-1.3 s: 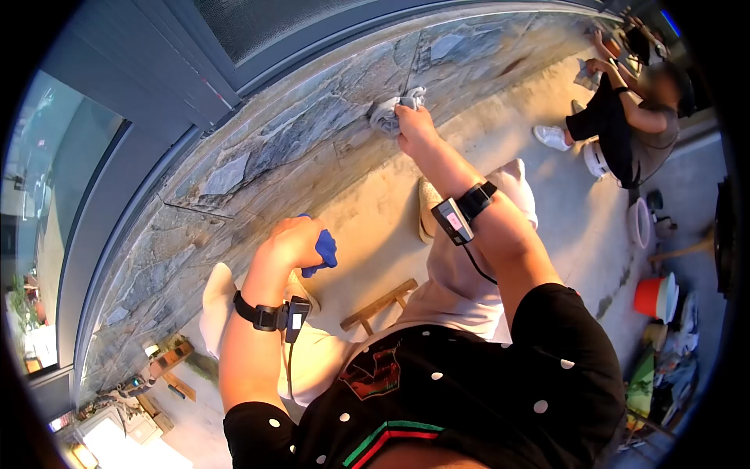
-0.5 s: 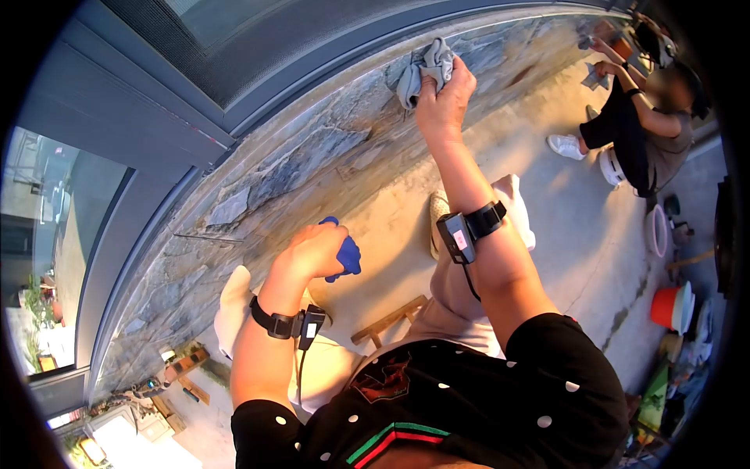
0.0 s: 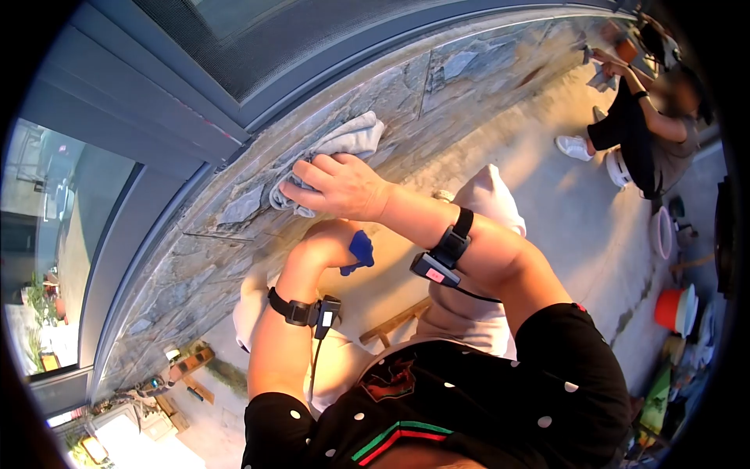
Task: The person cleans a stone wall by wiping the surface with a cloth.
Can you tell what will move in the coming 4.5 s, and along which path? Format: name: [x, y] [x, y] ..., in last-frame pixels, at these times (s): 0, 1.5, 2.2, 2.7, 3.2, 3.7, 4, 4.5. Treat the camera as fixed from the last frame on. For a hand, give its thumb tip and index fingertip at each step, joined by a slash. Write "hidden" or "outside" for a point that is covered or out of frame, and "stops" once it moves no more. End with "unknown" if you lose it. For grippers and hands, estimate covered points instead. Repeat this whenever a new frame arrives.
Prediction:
gray cloth: [332, 152] [431, 75] [322, 152] [369, 111] [310, 174] [408, 77] [301, 168] [445, 53]
blue cloth: [360, 250] [345, 253] [343, 250] [341, 253] stops
left hand: [360, 255]/[351, 256] [344, 263]/[341, 245] [345, 258]/[339, 251] [341, 269]/[341, 247] [337, 262]/[329, 250] [338, 263]/[335, 245] [343, 266]/[339, 254] [335, 259]/[332, 241]
right hand: [313, 197]/[291, 191] [426, 74]/[442, 61] [344, 158]/[327, 147] [381, 122]/[380, 91] [329, 180]/[307, 174] [409, 90]/[426, 65] [324, 169]/[306, 157] [439, 63]/[460, 41]

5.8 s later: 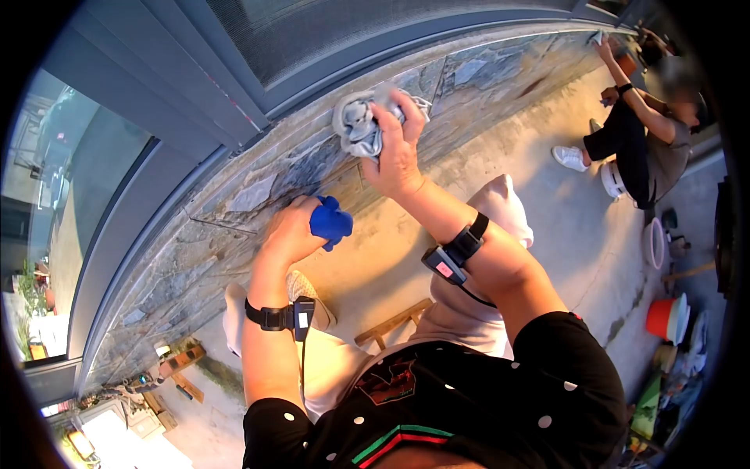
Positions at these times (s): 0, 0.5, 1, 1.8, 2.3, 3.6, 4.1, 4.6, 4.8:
gray cloth: [368, 122] [391, 115] [361, 143] [444, 103] [451, 67] [433, 110] [475, 70] [446, 118] [426, 131]
blue cloth: [330, 223] [327, 223] [328, 225] [335, 227] [344, 227] [347, 236] stops
left hand: [334, 230]/[321, 211] [327, 228]/[321, 195] [327, 234]/[323, 208] [333, 236]/[332, 212] [341, 236]/[341, 213] [346, 243]/[344, 223] stops
right hand: [367, 142]/[375, 103] [405, 125]/[389, 106] [371, 159]/[377, 120] [439, 105]/[444, 99] [449, 88]/[470, 52] [433, 113]/[429, 103] [481, 71]/[490, 59] [441, 117]/[443, 115] [428, 126]/[423, 119]

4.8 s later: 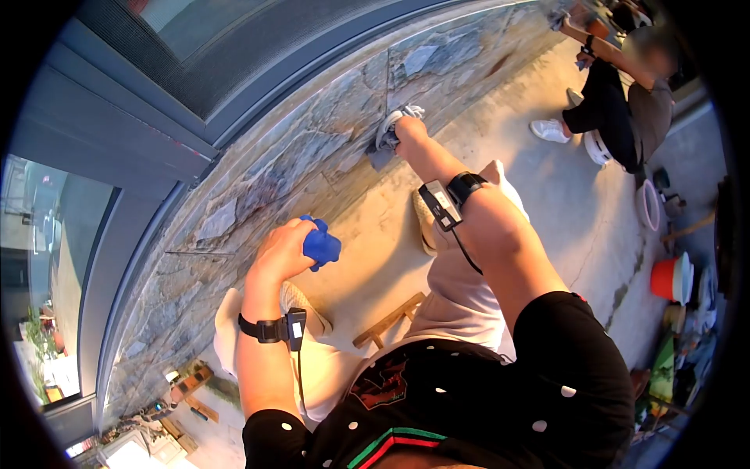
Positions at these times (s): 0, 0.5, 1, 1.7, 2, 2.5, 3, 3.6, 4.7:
gray cloth: [391, 127] [338, 105] [192, 260] [240, 188] [152, 300] [148, 298] [290, 150] [312, 137] [477, 21]
blue cloth: [320, 244] [311, 256] [295, 276] [285, 302] [288, 297] [275, 309] [293, 296] [287, 260] [303, 150]
left hand: [320, 254]/[317, 232] [307, 267]/[309, 240] [294, 286]/[290, 268] [281, 311]/[279, 297] [281, 301]/[279, 284] [277, 311]/[278, 305] [302, 305]/[295, 299] [284, 272]/[271, 250] [282, 155]/[286, 124]
right hand: [392, 121]/[387, 114] [341, 115]/[343, 88] [212, 260]/[187, 267] [257, 187]/[227, 197] [171, 302]/[159, 316] [172, 320]/[164, 327] [310, 159]/[287, 164] [326, 154]/[310, 154] [477, 25]/[487, 16]

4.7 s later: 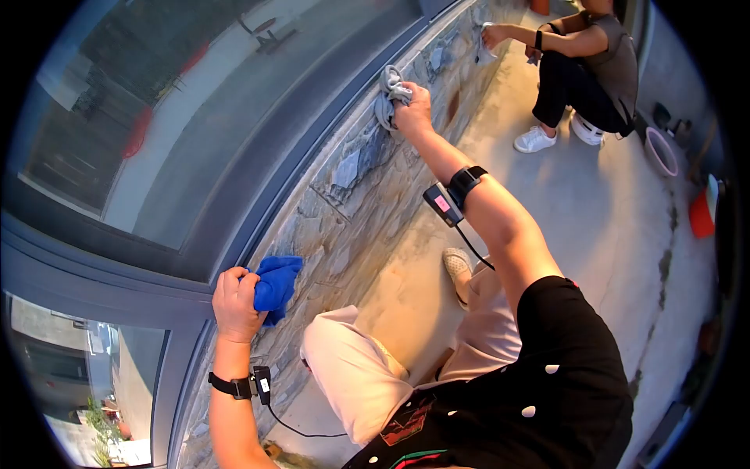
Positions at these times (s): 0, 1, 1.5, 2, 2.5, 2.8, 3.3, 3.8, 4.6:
gray cloth: [390, 95] [403, 57] [392, 62] [358, 147] [434, 101] [404, 182] [371, 173] [427, 130] [395, 234]
right hand: [392, 99]/[397, 85] [400, 69]/[412, 55] [390, 77]/[398, 63] [360, 158]/[371, 119] [432, 101]/[433, 96] [402, 177]/[410, 180] [366, 171]/[376, 165] [427, 122]/[430, 124] [401, 221]/[388, 228]

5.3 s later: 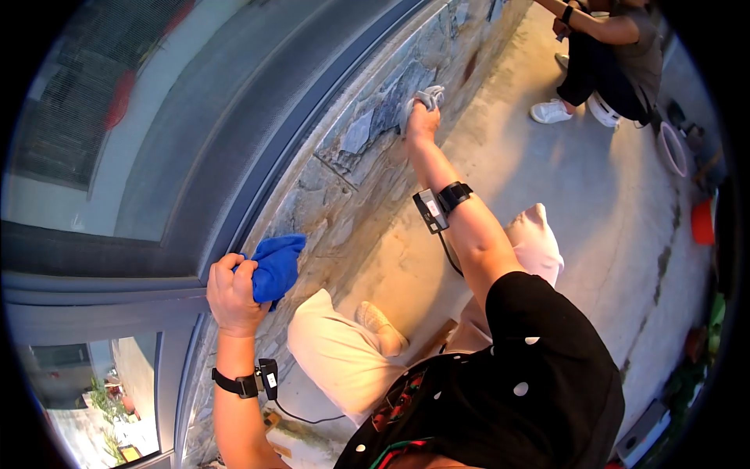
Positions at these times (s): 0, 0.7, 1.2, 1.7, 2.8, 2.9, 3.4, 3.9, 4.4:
gray cloth: [420, 104] [353, 208] [401, 97] [354, 169] [350, 145] [360, 115] [437, 72] [325, 177] [409, 99]
right hand: [415, 94]/[420, 96] [344, 200]/[354, 194] [391, 95]/[409, 85] [339, 182]/[360, 157] [340, 166]/[354, 131] [347, 131]/[361, 92] [433, 68]/[435, 68] [316, 205]/[326, 174] [395, 95]/[413, 89]

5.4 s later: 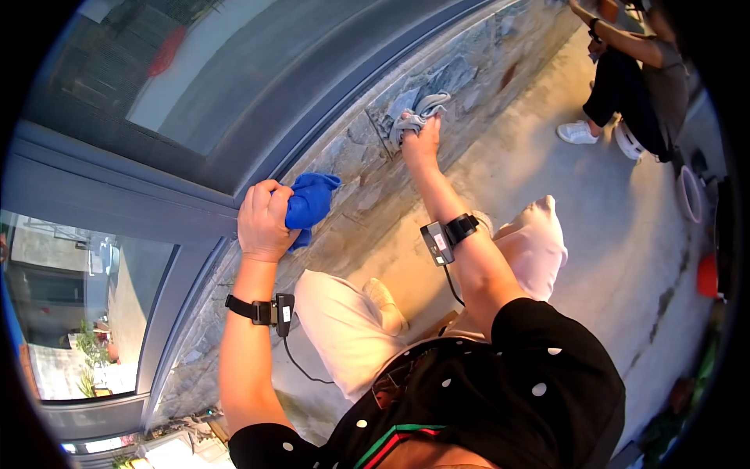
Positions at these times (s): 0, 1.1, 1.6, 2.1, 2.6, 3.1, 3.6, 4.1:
gray cloth: [417, 115] [375, 122] [339, 137] [296, 188] [390, 103] [331, 179] [379, 158] [391, 103]
blue cloth: [309, 203] [309, 204] [358, 315] [398, 301] [335, 237] [305, 252] [340, 244] [347, 244]
left hand: [293, 211]/[291, 192] [294, 213]/[289, 193] [358, 318]/[356, 297] [402, 311]/[406, 302] [335, 240]/[319, 204] [277, 249]/[288, 206] [333, 241]/[335, 212] [341, 247]/[341, 212]
right hand: [398, 117]/[420, 104] [346, 128]/[377, 107] [326, 163]/[331, 123] [301, 204]/[284, 196] [365, 120]/[397, 84] [340, 198]/[325, 188] [371, 171]/[379, 151] [393, 118]/[402, 83]

